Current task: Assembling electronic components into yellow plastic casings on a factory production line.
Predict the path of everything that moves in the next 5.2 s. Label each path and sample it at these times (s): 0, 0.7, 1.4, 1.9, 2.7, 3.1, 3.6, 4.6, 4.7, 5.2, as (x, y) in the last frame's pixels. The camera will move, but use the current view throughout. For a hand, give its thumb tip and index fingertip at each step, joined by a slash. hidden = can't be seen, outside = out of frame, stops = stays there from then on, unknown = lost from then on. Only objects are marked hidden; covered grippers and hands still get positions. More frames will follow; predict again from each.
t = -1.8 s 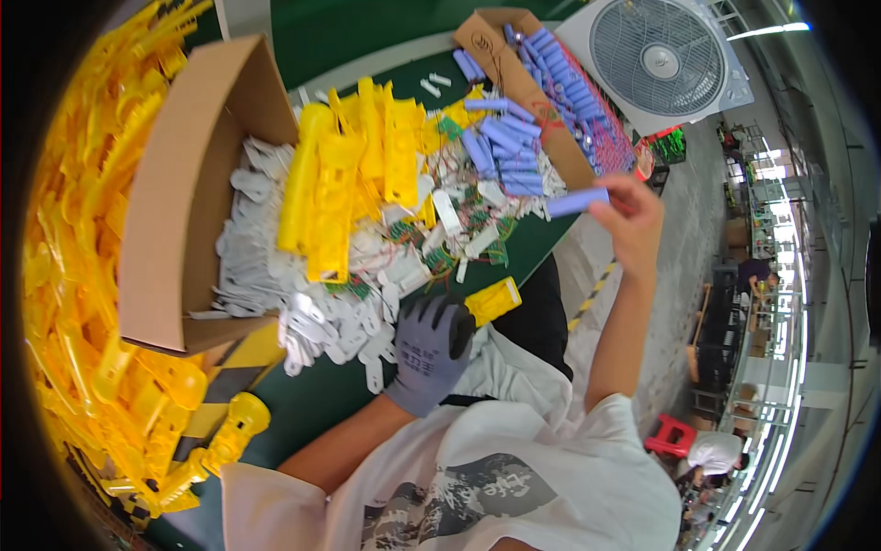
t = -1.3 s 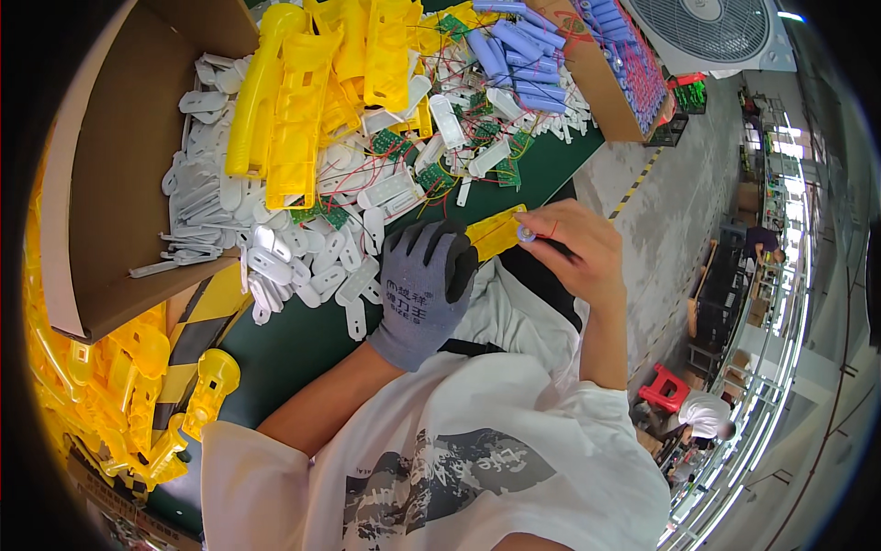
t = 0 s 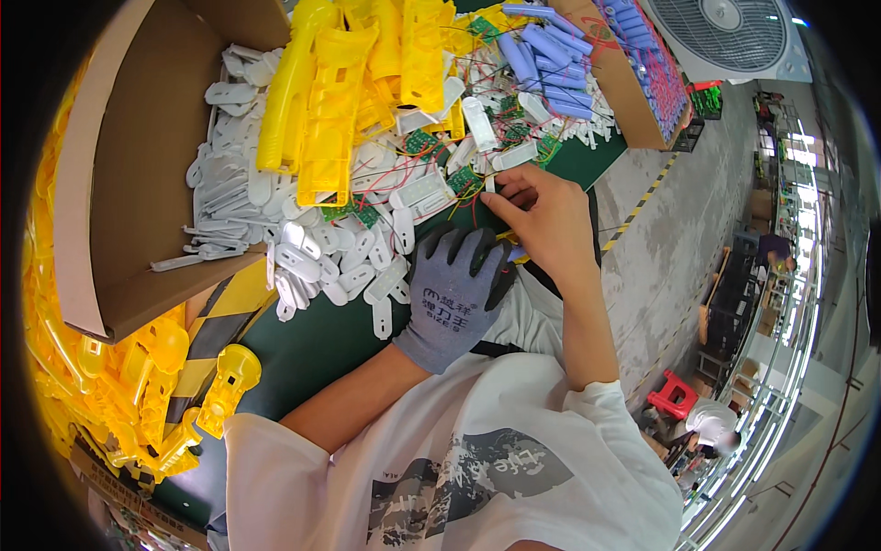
yellow plastic casing: (509, 245) (488, 255) (374, 369) (328, 395) (494, 270) (498, 276) (506, 230) (515, 228) stops
purple cylindrical battery: (516, 253) (508, 253) (406, 388) (347, 412) (492, 297) (498, 309) (512, 324) hidden hidden hidden
white oval plastic cover: (381, 318) (381, 318) (381, 318) (375, 325) (557, 252) (542, 255) (539, 256) stops
small white plastic strip: (490, 183) hidden hidden hidden (504, 337) (509, 341) hidden hidden hidden hidden
left hand: (498, 274)/(499, 246) (480, 279)/(484, 225) (393, 360)/(333, 343) (325, 396)/(277, 378) (496, 240)/(497, 221) (494, 252)/(497, 236) (517, 262)/(508, 248) (527, 270)/(519, 247) stops
right hand: (490, 201)/(503, 184) (521, 267)/(524, 229) (529, 359)/(534, 344) (391, 347)/(374, 340) (529, 262)/(528, 243) (524, 273)/(523, 240) (530, 285)/(536, 248) (542, 285)/(547, 247) (542, 288)/(544, 247) (530, 288)/(533, 248)

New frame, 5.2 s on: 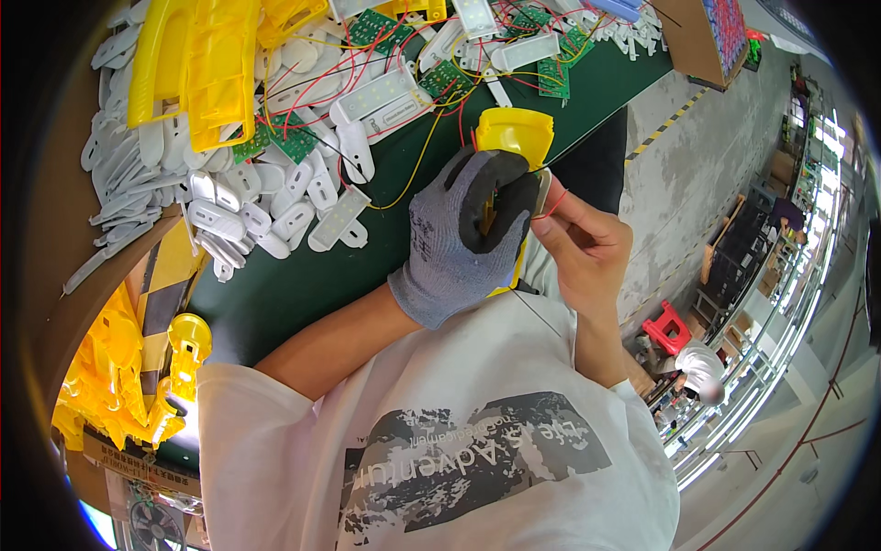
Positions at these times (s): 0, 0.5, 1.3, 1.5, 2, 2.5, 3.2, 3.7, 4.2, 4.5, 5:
yellow plastic casing: (515, 143) (484, 133) (482, 129) (479, 122) hidden hidden hidden hidden hidden hidden hidden
purple cylindrical battery: hidden hidden (485, 231) (460, 121) hidden hidden hidden hidden hidden hidden hidden
white oval plastic cover: (541, 191) (530, 174) (522, 171) (536, 173) hidden hidden hidden hidden hidden hidden hidden
yellow plastic casing: hidden hidden hidden hidden hidden hidden hidden outside (456, 221) (430, 238) (344, 227)
white LED module with wired circuit board: hidden hidden hidden hidden hidden hidden hidden hidden (515, 49) (515, 49) outside
left hand: (521, 197)/(515, 168) (504, 177)/(496, 164) (497, 179)/(496, 158) (493, 183)/(496, 165) unknown
right hand: (531, 222)/(541, 170) (522, 203)/(524, 155) (516, 193)/(514, 151) (519, 197)/(524, 156) (568, 128)/(566, 95) (591, 139)/(587, 147) (565, 101)/(562, 109) (556, 162)/(556, 161) (635, 21)/(630, 1) (532, 95)/(530, 78) (556, 6)/outside

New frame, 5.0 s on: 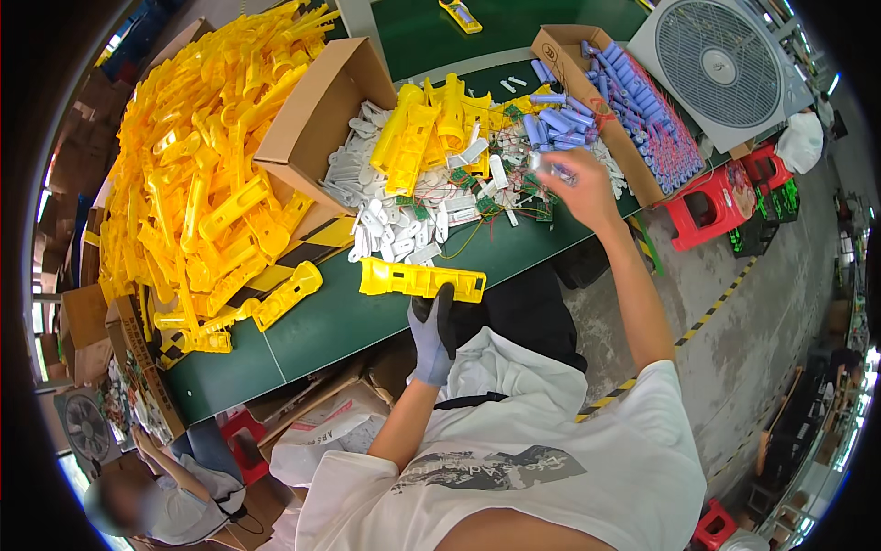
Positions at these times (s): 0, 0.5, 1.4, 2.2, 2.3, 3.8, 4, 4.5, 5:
yellow plastic casing: (423, 281) (422, 264) (548, 299) (501, 133) (481, 126) (467, 124) (458, 152) (454, 173) (443, 145)
white LED module with wired circuit board: (548, 167) (613, 90) (567, 87) (580, 115) (599, 111) (568, 133) (593, 153) (598, 175) (593, 166)
left hand: (447, 289)/(439, 275) (443, 275)/(439, 266) (531, 332)/(533, 306) (510, 154)/(506, 152) (495, 145)/(495, 146) (499, 159)/(505, 137) (499, 168)/(506, 133) (498, 191)/(505, 157) (477, 160)/(476, 131)
right hand: (546, 174)/(548, 159) (596, 95)/(598, 93) (563, 95)/(557, 93) (575, 117)/(564, 111) (587, 115)/(577, 109) (558, 146)/(546, 142) (589, 157)/(572, 158) (584, 178)/(577, 171) (579, 180)/(577, 150)

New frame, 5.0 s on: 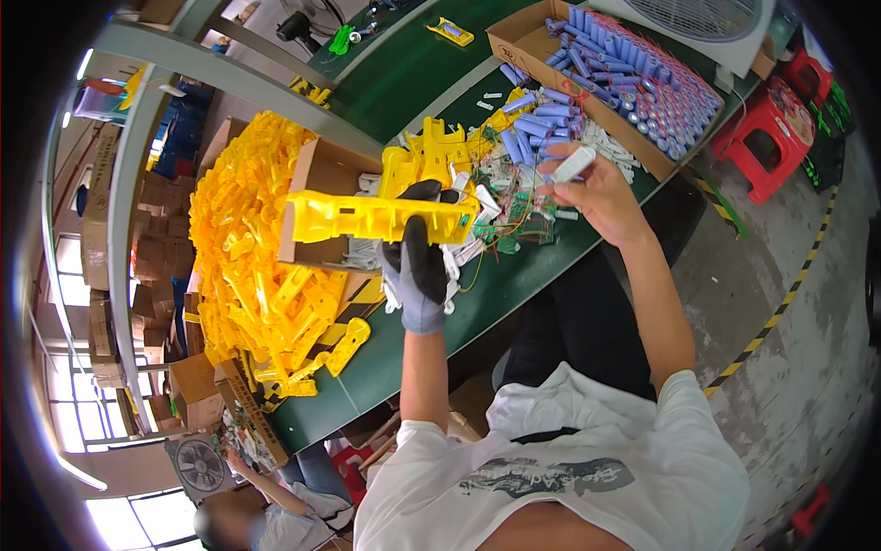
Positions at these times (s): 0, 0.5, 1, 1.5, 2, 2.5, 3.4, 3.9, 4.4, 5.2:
yellow plastic casing: (384, 219) (386, 213) (355, 268) (405, 183) (440, 279) (455, 310) (484, 233) (555, 299) (557, 306) (555, 316)
white LED module with wired circuit board: (573, 164) (572, 178) (539, 232) (574, 291) (508, 315) (526, 336) (568, 303) (568, 286) (559, 292) (562, 300)
left hand: (414, 221)/(418, 189) (416, 216)/(432, 190) (360, 285)/(402, 242) (433, 196)/(438, 202) (475, 297)/(462, 276) (476, 318)/(490, 303) (497, 257)/(481, 208) (539, 289)/(563, 287) (535, 299)/(557, 280) (555, 309)/(559, 297)
right hand: (559, 187)/(553, 152) (542, 178)/(555, 179) (514, 244)/(521, 233) (558, 294)/(559, 277) (512, 335)/(522, 334) (507, 339)/(540, 332) (571, 312)/(568, 294) (571, 293)/(580, 287) (563, 293)/(570, 297) (560, 302)/(570, 299)

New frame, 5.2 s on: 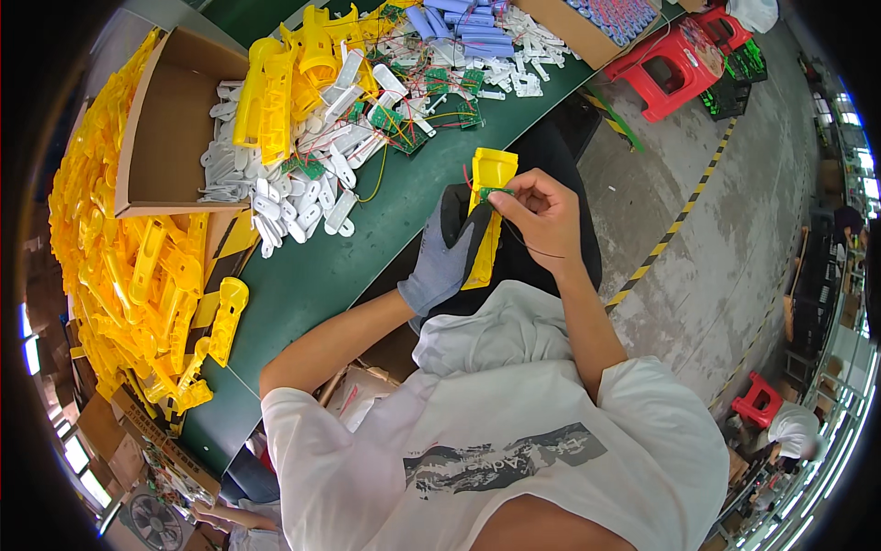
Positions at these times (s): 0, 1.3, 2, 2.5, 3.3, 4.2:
yellow plastic casing: (486, 218) (496, 215) (366, 243) (382, 226) (348, 257) (341, 249)
white LED module with wired circuit board: (493, 196) (500, 198) (341, 256) hidden hidden hidden
left hand: (486, 208)/(485, 195) (483, 217)/(473, 200) (432, 293)/(409, 263) (366, 253)/(359, 239) (335, 281)/(326, 278) (331, 274)/(323, 272)
right hand: (492, 197)/(502, 193) (510, 202)/(510, 215) (415, 235)/(388, 199) (415, 233)/(392, 200) (335, 178)/(326, 170) (494, 50)/(492, 35)

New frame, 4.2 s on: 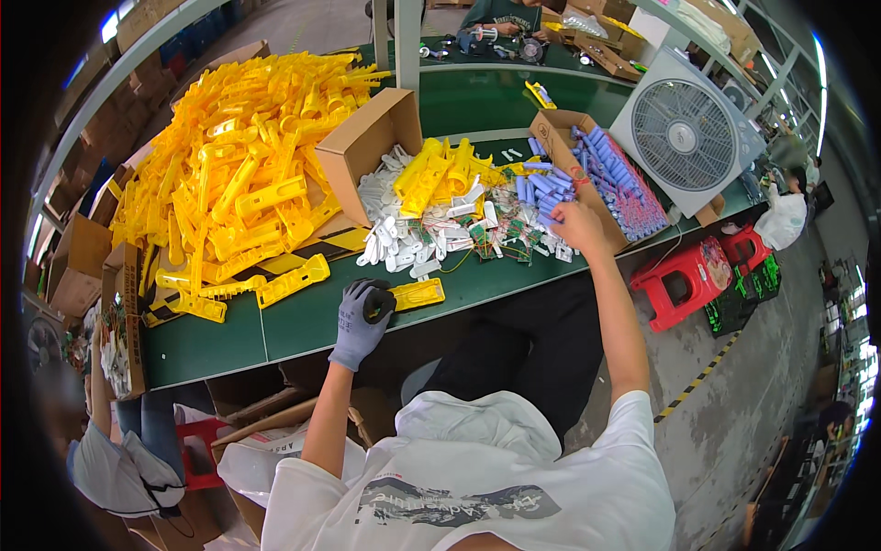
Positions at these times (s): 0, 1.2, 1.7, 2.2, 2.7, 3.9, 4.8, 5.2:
yellow plastic casing: (407, 296) (480, 288) (475, 289) (482, 288) (483, 290) (487, 287) (479, 277) (452, 297)
white LED module with wired circuit board: hidden hidden hidden (455, 294) (457, 294) (462, 295) (463, 272) (447, 281)
purple cylindrical battery: (551, 220) (496, 284) (484, 287) (485, 287) (483, 289) (494, 285) (497, 283) (461, 315)
small white plastic strip: hidden hidden hidden hidden (562, 264) (518, 284) (523, 289) (477, 342)
left hand: (389, 308)/(386, 302) (470, 303)/(473, 289) (466, 299)/(467, 286) (465, 299)/(468, 280) (465, 303)/(466, 282) (476, 298)/(475, 282) (444, 321)/(420, 293) (465, 301)/(427, 261)
right hand: (555, 228)/(557, 217) (495, 296)/(498, 280) (493, 296)/(493, 285) (571, 268)/(574, 263) (569, 263)/(573, 261) (519, 280)/(518, 277) (511, 302)/(522, 280) (463, 355)/(483, 334)

